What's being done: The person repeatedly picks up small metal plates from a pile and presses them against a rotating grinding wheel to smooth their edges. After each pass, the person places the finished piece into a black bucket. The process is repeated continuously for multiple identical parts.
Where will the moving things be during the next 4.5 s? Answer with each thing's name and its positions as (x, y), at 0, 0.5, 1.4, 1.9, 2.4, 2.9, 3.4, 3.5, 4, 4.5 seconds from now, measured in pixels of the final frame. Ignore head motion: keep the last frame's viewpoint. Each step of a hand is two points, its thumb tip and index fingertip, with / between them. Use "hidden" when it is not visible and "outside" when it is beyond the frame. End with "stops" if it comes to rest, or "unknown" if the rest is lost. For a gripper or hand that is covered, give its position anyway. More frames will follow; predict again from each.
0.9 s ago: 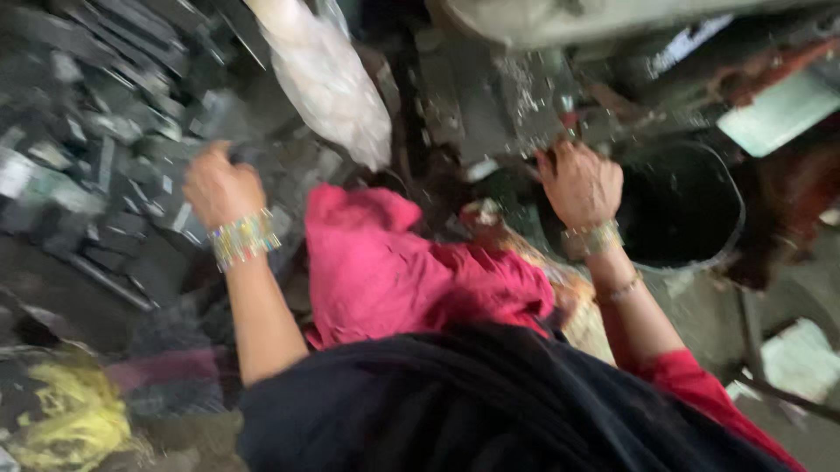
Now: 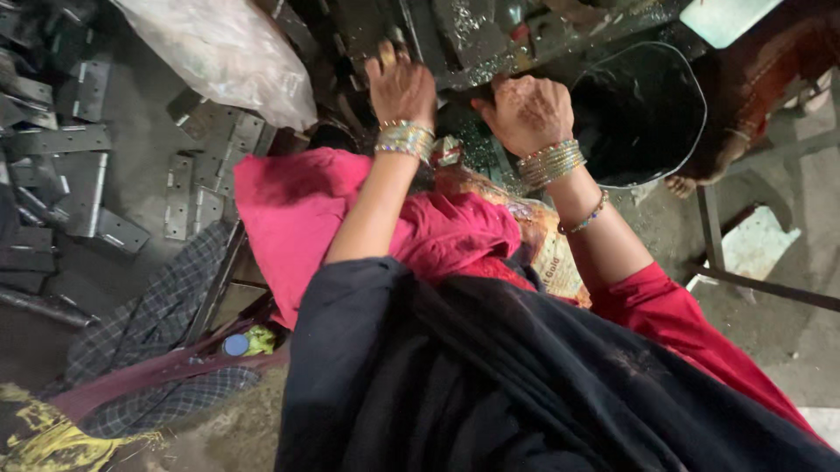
metal hinge plate: (398, 42) (402, 60) (405, 47) (393, 19) (386, 17) (378, 15) outside (426, 23) (392, 45) (396, 50)
dark metal machine lever handle: (472, 102) (489, 157) (481, 140) (498, 134) (499, 135) (499, 130) (497, 120) (500, 121) (495, 121) (496, 131)
left hand: (421, 70)/(415, 75) (432, 90)/(424, 94) (425, 77)/(417, 69) (426, 55)/(416, 46) (400, 10)/(392, 10) (406, 57)/(402, 43) (458, 23)/(450, 14) (456, 34)/(445, 38) (432, 71)/(420, 59) (431, 80)/(420, 71)
right hand: (475, 104)/(504, 98) (485, 152)/(511, 154) (499, 145)/(509, 140) (516, 141)/(514, 118) (511, 139)/(516, 122) (515, 98)/(517, 104) (520, 73)/(512, 88) (522, 73)/(513, 89) (510, 84)/(518, 102) (507, 121)/(533, 140)

